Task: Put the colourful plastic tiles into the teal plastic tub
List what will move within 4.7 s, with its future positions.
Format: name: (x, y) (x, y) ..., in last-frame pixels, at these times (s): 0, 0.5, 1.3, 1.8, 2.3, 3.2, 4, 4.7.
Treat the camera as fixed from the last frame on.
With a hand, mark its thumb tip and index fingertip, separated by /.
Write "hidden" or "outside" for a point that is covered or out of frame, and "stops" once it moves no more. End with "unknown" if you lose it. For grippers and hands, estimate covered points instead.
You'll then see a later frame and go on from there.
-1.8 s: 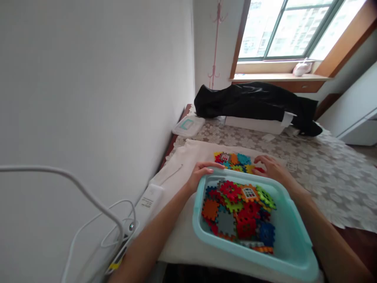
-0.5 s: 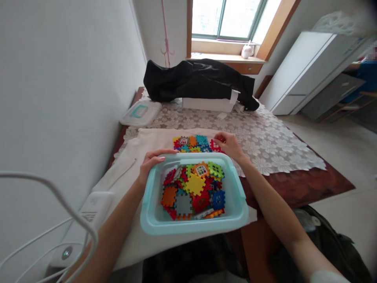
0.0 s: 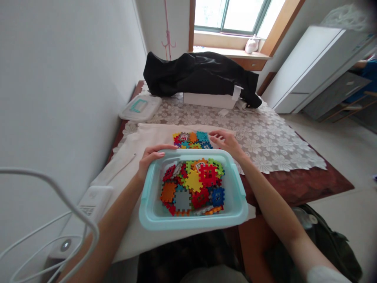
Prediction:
blue cut-out tile: hidden (209, 146) (211, 145) (218, 136) (206, 165) stops
light blue tile: (202, 137) (202, 137) (202, 137) (202, 137) (202, 137) (215, 145) (192, 165) (192, 165)
solid turquoise tile: hidden hidden hidden hidden hidden hidden (200, 146) (183, 200)
right hand: (208, 138)/(207, 138) (207, 146)/(208, 144) (209, 151)/(208, 149) (219, 131)/(224, 132) (202, 145)/(201, 137) (230, 140)/(214, 138) (203, 143)/(206, 145) (200, 152)/(197, 146)

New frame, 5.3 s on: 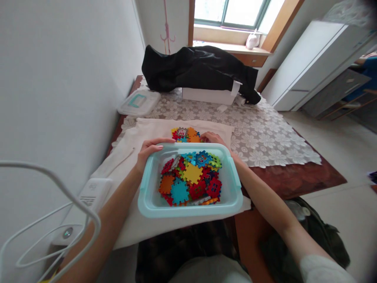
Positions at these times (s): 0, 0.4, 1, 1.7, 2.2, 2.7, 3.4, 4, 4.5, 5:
solid orange tile: (194, 139) (195, 138) (193, 153) (188, 159) stops
lime green window tile: hidden hidden (197, 141) (199, 142) (206, 140) (207, 168) (205, 178) stops
pinkish-red cut-out tile: hidden hidden hidden hidden hidden (221, 143) (221, 142) (203, 159) (208, 160) (208, 160)
right hand: (202, 146)/(200, 143) (202, 146)/(202, 144) (213, 129)/(205, 135) (196, 146)/(192, 137) (203, 137)/(205, 137) (216, 127)/(213, 128) (218, 148)/(217, 146) (229, 135)/(222, 135) (230, 176)/(223, 168) (223, 169)/(215, 164)

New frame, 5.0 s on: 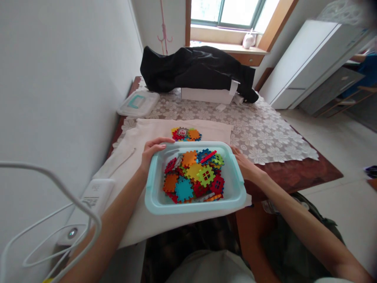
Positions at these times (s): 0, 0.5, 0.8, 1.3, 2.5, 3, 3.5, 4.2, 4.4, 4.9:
orange square frame tile: hidden (211, 140) (215, 122) (188, 187) stops
grey window tile: hidden hidden hidden (212, 137) (221, 147) (220, 152) (218, 157) stops
purple square frame tile: hidden hidden hidden hidden hidden hidden (210, 140) (212, 139) (212, 137) (221, 147)
right hand: (223, 167)/(216, 162) (213, 148)/(209, 144) (221, 123)/(210, 121) (202, 135)/(206, 140) (222, 148)/(205, 146) (196, 174)/(182, 144) (207, 140)/(203, 131) (211, 144)/(207, 139) (209, 141)/(208, 134) (220, 141)/(213, 142)

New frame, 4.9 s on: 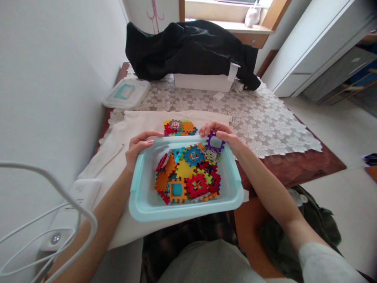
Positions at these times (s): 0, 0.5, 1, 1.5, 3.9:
purple square frame tile: (215, 142) (214, 136) (217, 120) (226, 121) (214, 152)
left hand: (155, 141)/(161, 137) (154, 140)/(161, 138) (154, 141)/(159, 139) (154, 141)/(159, 139) (159, 138)/(153, 132)
right hand: (214, 136)/(207, 136) (210, 130)/(211, 127) (217, 113)/(214, 113) (225, 115)/(222, 111) (199, 137)/(197, 138)

